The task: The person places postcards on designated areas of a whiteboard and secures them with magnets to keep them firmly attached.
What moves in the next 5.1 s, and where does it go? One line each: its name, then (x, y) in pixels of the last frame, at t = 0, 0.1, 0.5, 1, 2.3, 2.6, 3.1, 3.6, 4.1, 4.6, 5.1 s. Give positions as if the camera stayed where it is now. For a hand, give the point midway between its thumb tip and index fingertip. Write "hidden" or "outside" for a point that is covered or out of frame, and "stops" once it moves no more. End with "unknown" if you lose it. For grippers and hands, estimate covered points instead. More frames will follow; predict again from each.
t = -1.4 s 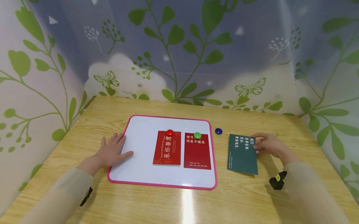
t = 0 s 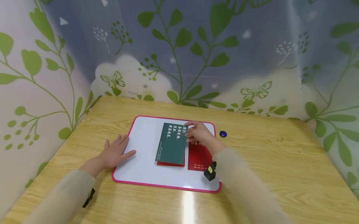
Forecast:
dark green postcard: (172, 144) (168, 144) (158, 145) (149, 146) (146, 147) stops
right hand: (185, 128) (181, 128) (171, 129) (163, 129) (181, 123) (191, 122) (203, 123) (214, 125) (220, 128) (222, 132) (221, 133)

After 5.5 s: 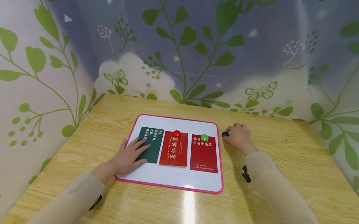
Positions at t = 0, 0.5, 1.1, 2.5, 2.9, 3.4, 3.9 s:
blue round magnet: (225, 134) (221, 131) (207, 126) (159, 126) (153, 128) (151, 129) hidden
right hand: (223, 133) (218, 131) (206, 126) (159, 125) (154, 128) (152, 129) unknown

